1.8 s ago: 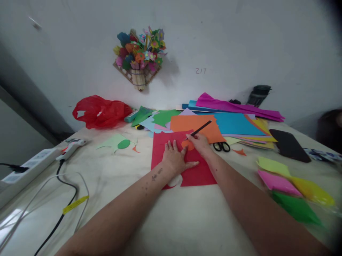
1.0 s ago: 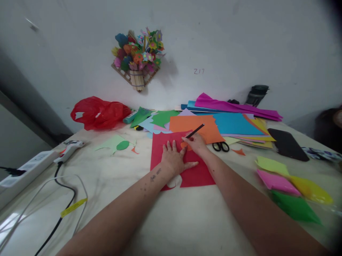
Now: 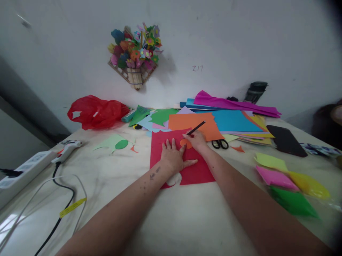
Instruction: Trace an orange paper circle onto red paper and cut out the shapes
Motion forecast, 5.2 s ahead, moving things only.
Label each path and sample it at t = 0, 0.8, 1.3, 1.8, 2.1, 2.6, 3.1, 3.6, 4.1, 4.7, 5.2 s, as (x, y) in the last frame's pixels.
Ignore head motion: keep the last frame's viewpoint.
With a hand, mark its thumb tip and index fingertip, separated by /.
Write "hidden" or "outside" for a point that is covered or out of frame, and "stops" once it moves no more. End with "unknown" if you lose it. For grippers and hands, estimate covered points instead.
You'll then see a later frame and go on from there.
black pen: (195, 129) (196, 129) (198, 129) (200, 128) (201, 128) (203, 128) (204, 128) (203, 126) (206, 129) (204, 129) (203, 129)
right hand: (184, 134)/(185, 137) (185, 134)/(186, 136) (186, 133)/(187, 136) (188, 133)/(189, 136) (190, 133)/(190, 136) (192, 134)/(192, 135) (195, 134)/(194, 134) (196, 134)/(195, 136) (197, 136)/(196, 137) (195, 138)/(194, 137) (194, 139)/(193, 137)

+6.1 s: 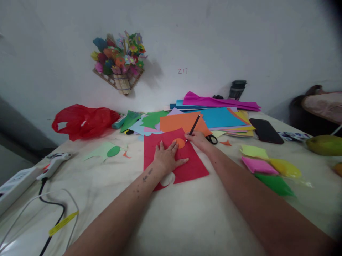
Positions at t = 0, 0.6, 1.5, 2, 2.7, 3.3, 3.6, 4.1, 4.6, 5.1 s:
black pen: (194, 127) (195, 126) (189, 131) (190, 129) (196, 125) (187, 132) stops
right hand: (186, 135)/(185, 137) (184, 135)/(184, 135) (181, 142)/(180, 140) (183, 140)/(182, 140) (184, 133)/(183, 134) (177, 142)/(176, 142) (177, 142)/(176, 143) (176, 142)/(176, 143) (178, 142)/(177, 142) (180, 142)/(179, 141)

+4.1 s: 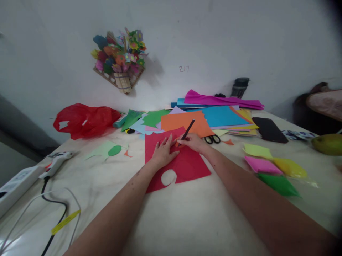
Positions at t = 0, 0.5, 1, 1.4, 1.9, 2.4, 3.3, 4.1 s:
black pen: (188, 131) (188, 130) (189, 129) (189, 127) (186, 131) (186, 132) (197, 125) (197, 134)
right hand: (178, 141)/(177, 142) (179, 141)/(178, 141) (181, 141)/(180, 141) (179, 137)/(178, 138) (176, 141)/(175, 141) (176, 141)/(175, 142) (185, 129)/(185, 132) (190, 130)/(188, 128)

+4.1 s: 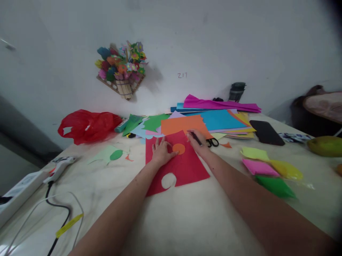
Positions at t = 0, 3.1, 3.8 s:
orange paper circle: (179, 149) (212, 165) (212, 165)
right hand: (188, 134)/(187, 132) (210, 142)/(213, 140) (216, 140)/(215, 136)

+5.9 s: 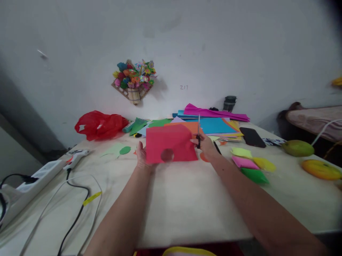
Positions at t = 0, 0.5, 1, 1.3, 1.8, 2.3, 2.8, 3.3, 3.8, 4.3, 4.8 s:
red paper sheet: (170, 143) (173, 145) (161, 143) (160, 141) (160, 140) (160, 139) (159, 140) stops
black-handled scissors: (199, 135) (194, 137) (191, 140) (192, 143) (182, 150) stops
left hand: (145, 139)/(154, 137) (170, 144)/(173, 143) (160, 141)/(160, 139) (157, 139)/(158, 138) (156, 138)/(157, 136) (157, 138)/(159, 137) (158, 138)/(158, 138) (162, 140)/(160, 142) (162, 140)/(161, 142) (162, 141)/(160, 142) (164, 141)/(161, 146)
right hand: (191, 140)/(194, 135) (188, 141)/(190, 136) (188, 140)/(191, 144) (193, 143)/(191, 148) (181, 151)/(183, 156) (177, 150)/(180, 152) (180, 152)/(183, 153) (180, 151)/(183, 154) (180, 151)/(183, 154) (179, 153)/(183, 149) (182, 153)/(182, 153)

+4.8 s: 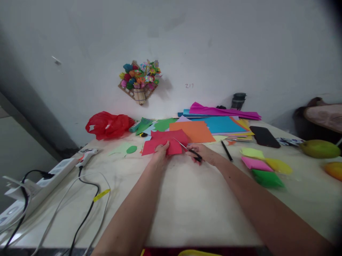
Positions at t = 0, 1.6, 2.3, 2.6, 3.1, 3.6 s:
right hand: (187, 153)/(188, 153) (188, 152)/(192, 155) (193, 156)/(196, 158) (192, 156)/(195, 158) (190, 158)/(192, 159) (187, 161)/(189, 156)

